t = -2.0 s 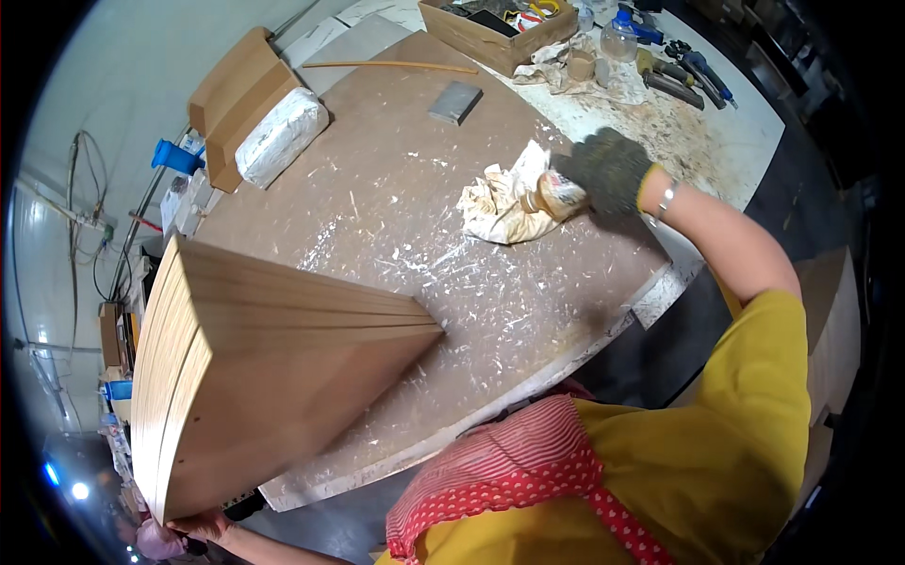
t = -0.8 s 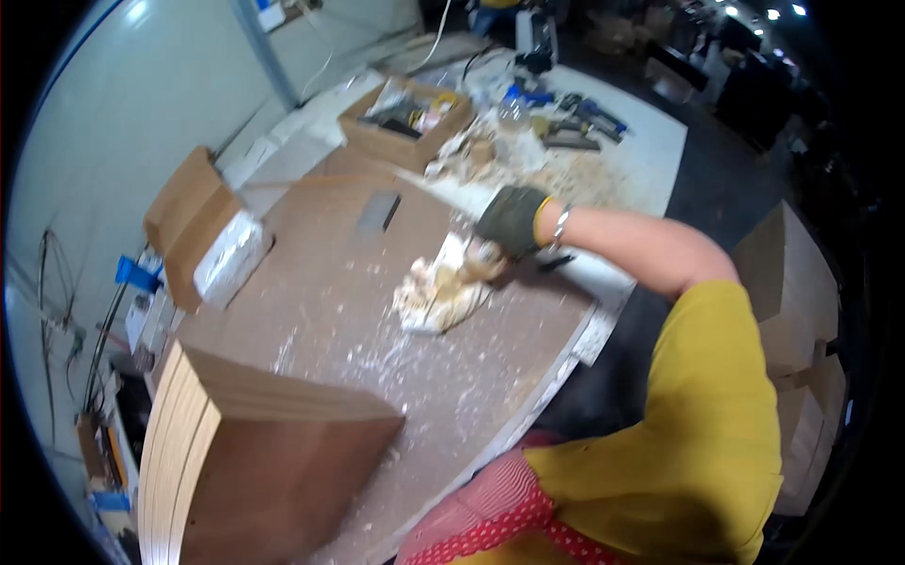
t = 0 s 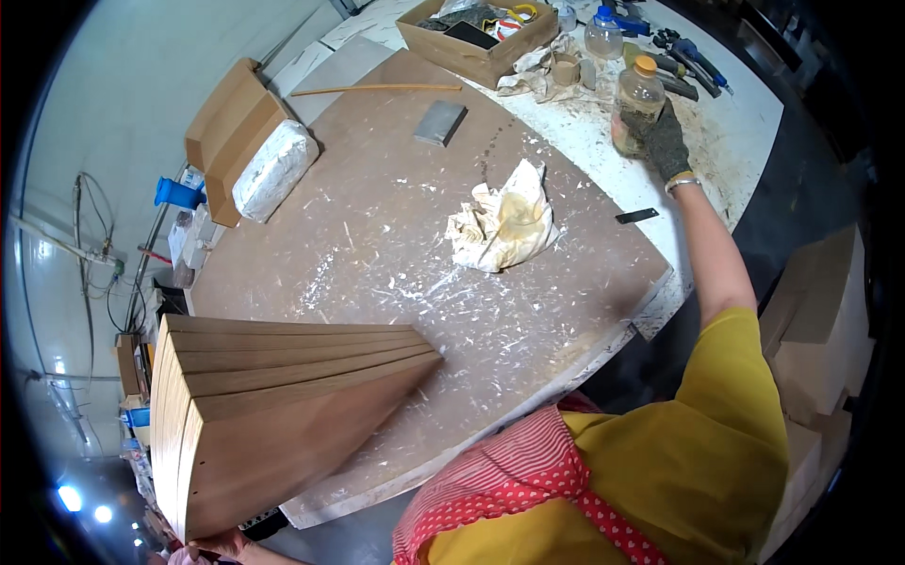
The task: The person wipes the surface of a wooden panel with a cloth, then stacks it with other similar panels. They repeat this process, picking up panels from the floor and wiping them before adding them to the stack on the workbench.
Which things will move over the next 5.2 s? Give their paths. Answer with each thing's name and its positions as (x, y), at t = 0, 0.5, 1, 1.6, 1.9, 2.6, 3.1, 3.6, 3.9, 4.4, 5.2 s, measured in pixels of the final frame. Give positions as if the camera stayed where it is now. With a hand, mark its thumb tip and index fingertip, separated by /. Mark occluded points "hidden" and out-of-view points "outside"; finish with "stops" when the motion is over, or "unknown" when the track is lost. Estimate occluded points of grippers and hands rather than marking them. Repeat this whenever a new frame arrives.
stack of wooden panels: hidden (286, 406) (249, 425) (230, 498) (222, 503) (213, 503) (202, 509) (216, 514) (202, 505) stops
stained white cloth: (502, 222) (502, 222) (157, 88) (152, 483) (126, 453) (126, 435) (137, 422) (131, 438) (131, 430) (153, 452) (127, 393)
right hand: (624, 116)/(642, 95) (556, 235)/(571, 201) (186, 68)/outside (163, 514)/(154, 500) (153, 506)/(144, 494) (149, 479)/(141, 460) (154, 456)/(139, 427) (153, 492)/(143, 474) (123, 454)/(123, 424) (154, 486)/(138, 460) (110, 407)/(113, 382)

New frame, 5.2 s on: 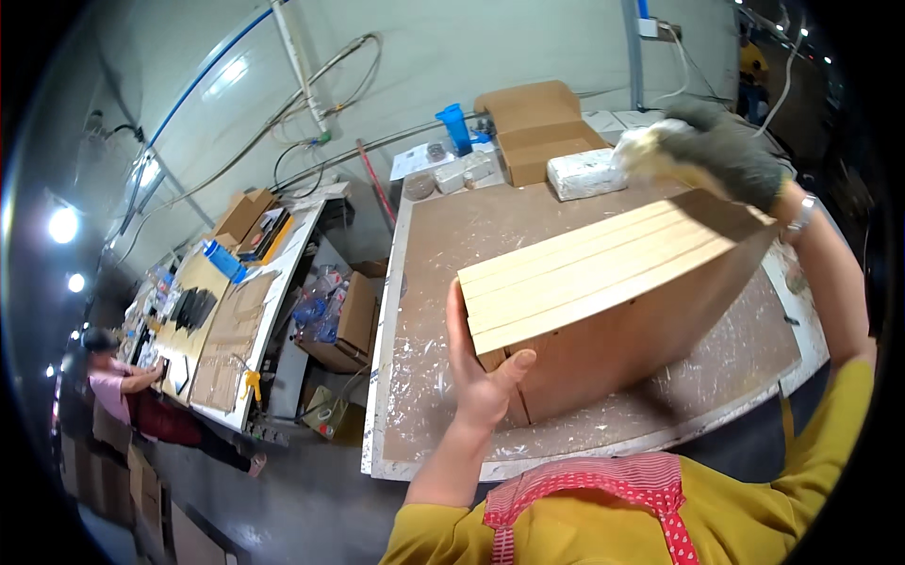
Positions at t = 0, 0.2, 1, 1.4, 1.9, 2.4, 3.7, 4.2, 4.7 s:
stack of wooden panels: (601, 304) (599, 303) (613, 307) (607, 313) (613, 317) (586, 305) (611, 283) (594, 310) (591, 314)
stained white cloth: (643, 153) (638, 177) (432, 250) (451, 241) (437, 240) (491, 215) (762, 236) (636, 192) (517, 221)
left hand: (534, 357)/(455, 276) (520, 360)/(448, 292) (541, 330)/(478, 262) (524, 324)/(462, 264) (534, 316)/(480, 256) (519, 329)/(453, 264) (468, 338)/(436, 298) (469, 369)/(435, 327) (525, 334)/(461, 272)
right hand: (662, 138)/(658, 136) (690, 194)/(672, 161) (482, 254)/(457, 240) (480, 287)/(486, 259) (473, 274)/(482, 242) (504, 217)/(505, 199) (780, 213)/(774, 198) (668, 224)/(638, 200) (539, 264)/(524, 248)

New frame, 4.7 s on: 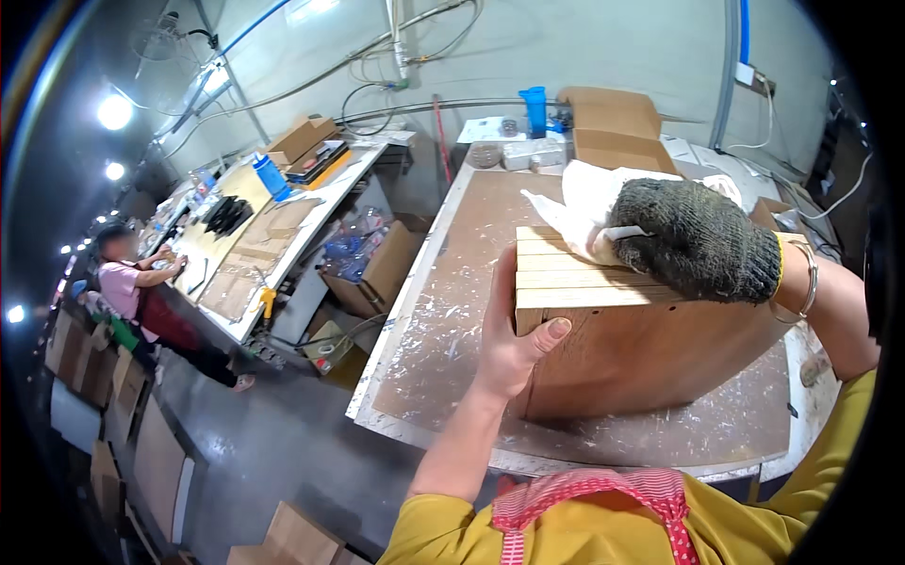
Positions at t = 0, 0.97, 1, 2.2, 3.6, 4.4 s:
stack of wooden panels: (636, 325) (664, 311) (664, 311) (733, 283) (671, 336) (660, 336)
stained white cloth: (594, 209) (783, 340) (784, 339) (787, 382) hidden hidden
left hand: (569, 323)/(523, 243) (511, 328)/(500, 274) (510, 323)/(498, 271) (620, 283)/(571, 196) (597, 402)/(572, 356) (601, 428)/(560, 384)
right hand: (607, 256)/(597, 236) (812, 284)/(814, 265) (818, 276)/(820, 253) (823, 303)/(812, 195) (774, 377)/(787, 359) (778, 346)/(781, 329)

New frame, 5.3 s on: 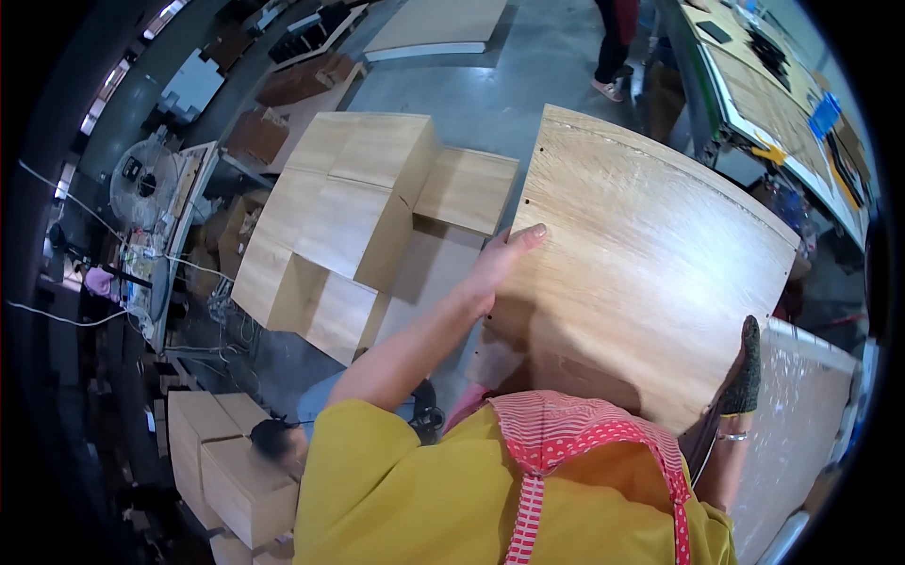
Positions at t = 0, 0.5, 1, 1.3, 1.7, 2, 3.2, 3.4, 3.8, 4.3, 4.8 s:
stack of wooden panels: (643, 268) (553, 149) (499, 168) (494, 176) (492, 177) (491, 189) (476, 169) stops
left hand: (543, 229)/(542, 233) (468, 135)/(469, 156) (454, 173)/(452, 191) (455, 184)/(452, 201) (457, 174)/(453, 187) (442, 182)/(430, 183) (423, 209)/(431, 214) (421, 217)/(432, 222) (411, 219)/(424, 231) (413, 237)/(425, 258) (454, 245)/(461, 255)
right hand: (752, 339)/(747, 320) (662, 141)/(655, 139) (568, 172)/(565, 181) (550, 190)/(547, 198) (544, 201)/(540, 208) (538, 199)/(537, 205) (501, 184)/(508, 191) (500, 183)/(512, 193) (499, 181)/(514, 191) (551, 173)/(551, 170) (507, 154)/(508, 164)

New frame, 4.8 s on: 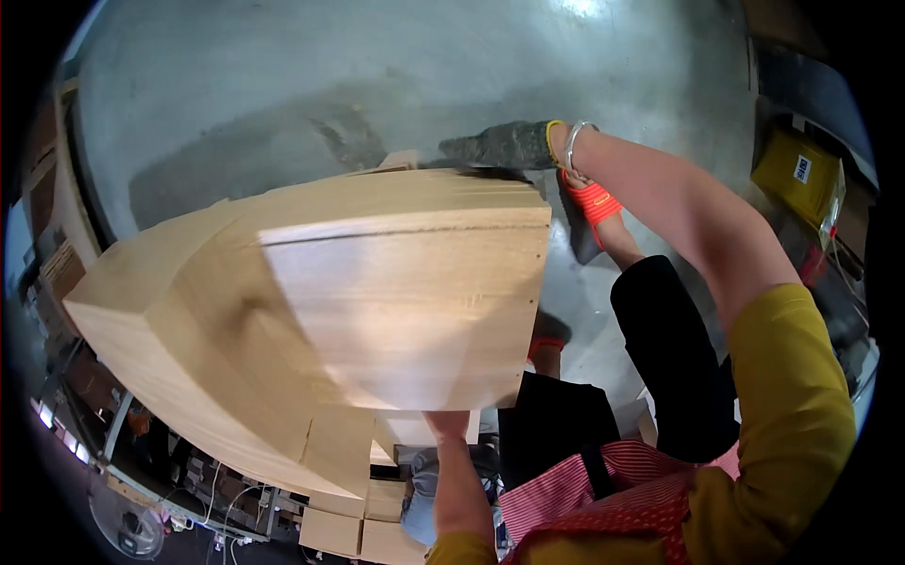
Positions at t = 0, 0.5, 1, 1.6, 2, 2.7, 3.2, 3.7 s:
stack of wooden panels: (410, 311) (398, 282) (348, 289) (320, 340) (394, 307) (389, 209) (373, 258) (375, 400)
left hand: (439, 398)/(449, 374) (451, 387)/(467, 366) (432, 388)/(447, 366) (362, 391)/(370, 361) (398, 396)/(406, 359) (504, 377)/(519, 351) (480, 379)/(482, 358) (360, 386)/(362, 351)
right hand: (454, 158)/(453, 149) (450, 169)/(452, 169) (454, 246)/(427, 187) (350, 232)/(327, 190) (383, 138)/(363, 115) (537, 152)/(556, 161) (496, 287)/(534, 273) (324, 51)/(325, 29)

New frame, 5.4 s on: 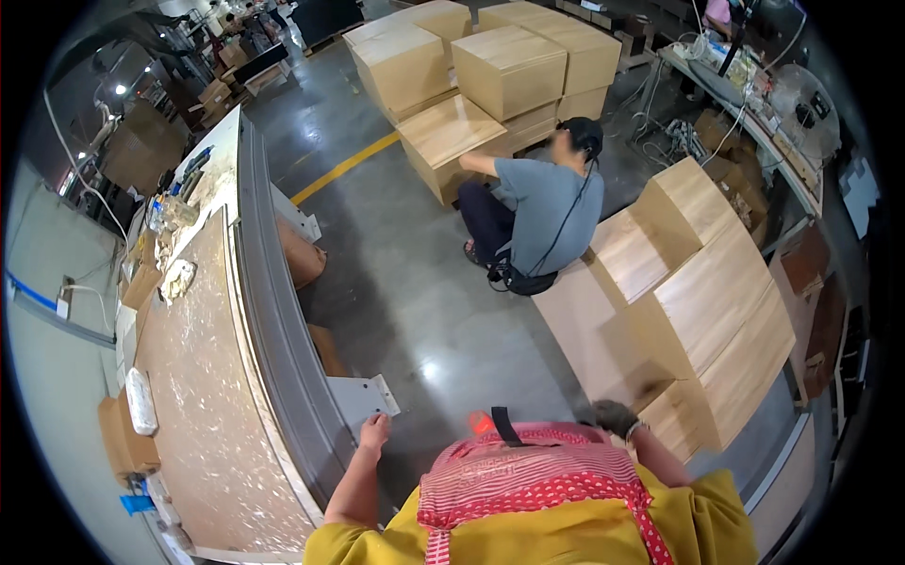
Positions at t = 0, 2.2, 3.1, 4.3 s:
left hand: (385, 414)/(387, 415) (255, 8)/(253, 10) (355, 72)/(363, 84) (358, 76)/(366, 85)
right hand: (594, 416)/(591, 416) (409, 189)/(409, 189) (442, 71)/(445, 75) (436, 69)/(438, 71)

